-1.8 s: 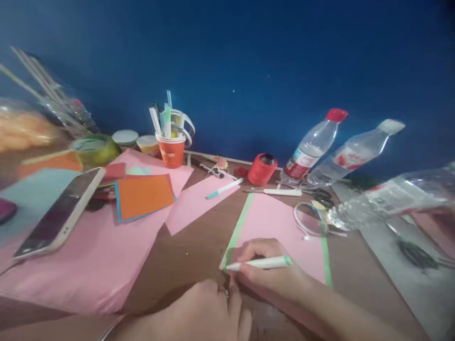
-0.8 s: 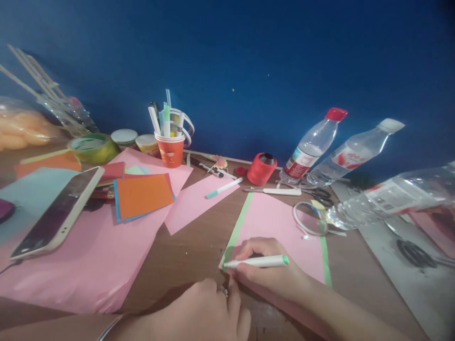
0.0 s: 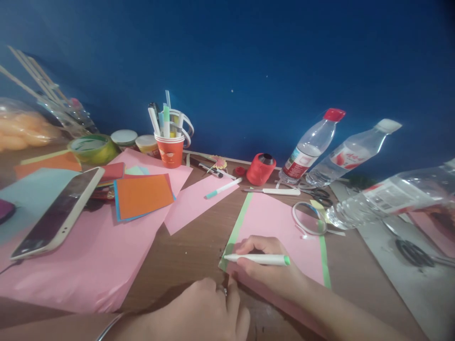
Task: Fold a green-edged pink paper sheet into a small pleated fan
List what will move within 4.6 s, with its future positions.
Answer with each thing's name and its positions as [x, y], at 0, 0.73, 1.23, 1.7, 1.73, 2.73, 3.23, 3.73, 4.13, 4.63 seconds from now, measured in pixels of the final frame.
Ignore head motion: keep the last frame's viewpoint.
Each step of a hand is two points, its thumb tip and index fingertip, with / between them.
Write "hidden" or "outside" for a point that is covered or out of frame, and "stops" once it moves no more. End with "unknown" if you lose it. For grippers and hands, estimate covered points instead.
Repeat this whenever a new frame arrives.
green-edged pink paper sheet: [277, 235] [277, 235] [277, 235] [277, 235] [277, 235] [266, 256] [262, 265] [251, 269] [242, 272] [242, 272]
white and green marker: [257, 259] [257, 260] [256, 266] [254, 266] [255, 266] [297, 218] [274, 232] [297, 203] [291, 234] [266, 248]
right hand: [240, 262]/[240, 262] [239, 267]/[239, 267] [239, 271]/[240, 274] [238, 274]/[238, 274] [238, 273]/[238, 274] [275, 210]/[276, 216] [255, 226]/[255, 228] [282, 197]/[283, 197] [276, 224]/[270, 228] [260, 237]/[260, 244]

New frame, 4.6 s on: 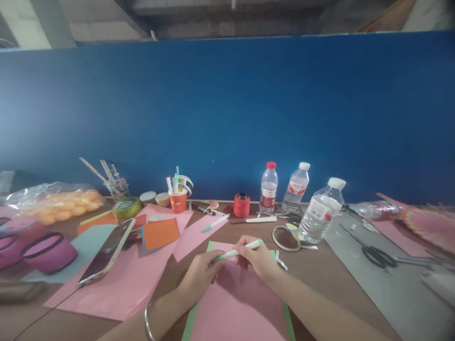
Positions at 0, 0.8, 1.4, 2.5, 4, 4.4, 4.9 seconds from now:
green-edged pink paper sheet: [238, 298] [238, 298] [240, 298] [244, 304] [242, 285] [244, 282] [240, 282]
white and green marker: [238, 251] [191, 235] stops
left hand: [224, 258]/[226, 267] [190, 241]/[193, 233] [223, 309]/[227, 262] [217, 273]/[221, 280] [205, 260]/[209, 257] [222, 326]/[231, 268] [222, 320]/[230, 271]
right hand: [236, 246]/[239, 254] [269, 264]/[264, 253] [270, 253]/[269, 245] [233, 275]/[239, 285] [265, 256]/[263, 253] [266, 265]/[258, 248] [271, 323]/[258, 288]

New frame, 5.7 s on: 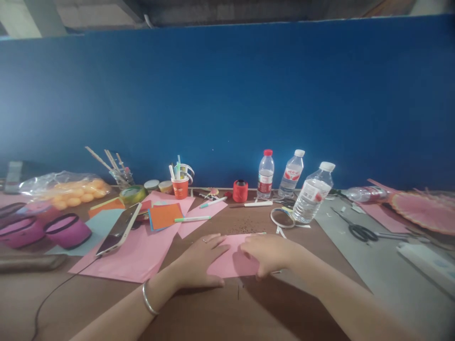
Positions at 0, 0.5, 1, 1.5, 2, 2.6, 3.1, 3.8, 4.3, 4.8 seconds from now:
green-edged pink paper sheet: [236, 257] [237, 255] [237, 256] [245, 258] [248, 259] [246, 261] [246, 262] [245, 265] [254, 266] [255, 267]
left hand: [221, 286]/[229, 246] [224, 278]/[231, 246] [221, 267]/[230, 245] [217, 247]/[223, 250] [220, 281]/[235, 281] [226, 281]/[236, 264] [225, 287]/[236, 261] [226, 290]/[237, 267] [231, 285]/[239, 276] unknown
right hand: [262, 281]/[251, 261] [263, 273]/[252, 262] [254, 283]/[239, 255] [256, 248]/[256, 257] [250, 245]/[251, 249] [245, 239]/[251, 242] [245, 238]/[251, 242] [244, 246]/[247, 246] [235, 258]/[235, 264] [233, 259]/[234, 263]

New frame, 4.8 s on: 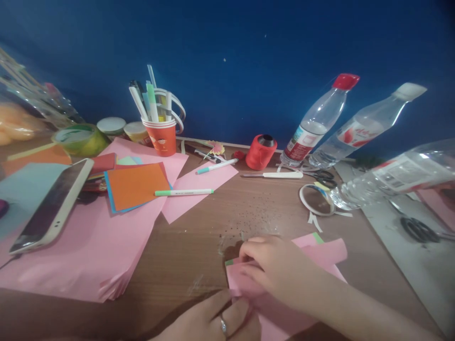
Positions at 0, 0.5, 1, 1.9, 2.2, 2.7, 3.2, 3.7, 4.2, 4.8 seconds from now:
right hand: [247, 265]/[247, 270] [238, 260]/[242, 268] [238, 257]/[242, 266] [230, 262]/[239, 264] [227, 265]/[234, 268] [229, 263]/[233, 269] [226, 265]/[232, 269] [228, 262]/[231, 260] [226, 264]/[231, 263] [268, 276]/[251, 263]

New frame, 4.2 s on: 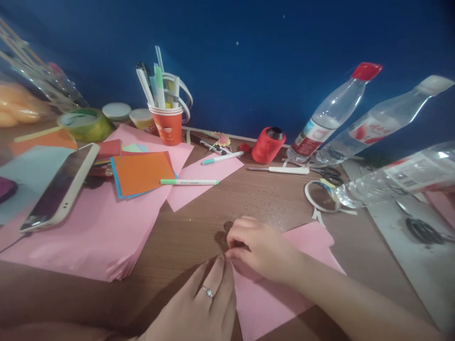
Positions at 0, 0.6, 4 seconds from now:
green-edged pink paper sheet: [281, 282] [280, 281] [268, 271]
right hand: [229, 252]/[234, 252] [271, 266]/[254, 253] [275, 281]/[267, 261]

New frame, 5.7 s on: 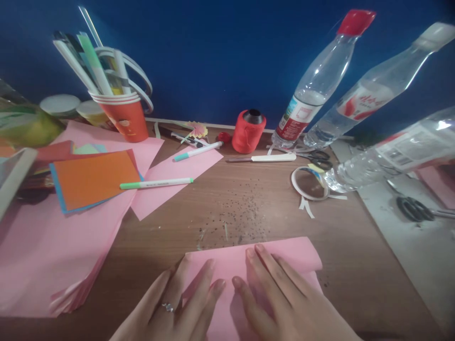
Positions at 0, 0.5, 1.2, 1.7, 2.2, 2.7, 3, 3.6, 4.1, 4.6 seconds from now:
green-edged pink paper sheet: [245, 287] [244, 292] [236, 271] [235, 269] [241, 270] [239, 274] [237, 274] [233, 259] [227, 245] [226, 249]
right hand: [256, 294]/[242, 281] [259, 296]/[241, 279] [242, 279]/[226, 259] [266, 273]/[251, 255] [303, 265]/[287, 252] [288, 234]/[283, 221] [261, 243]/[264, 234] [262, 223]/[263, 223] [272, 210]/[266, 209] [272, 212]/[264, 210]

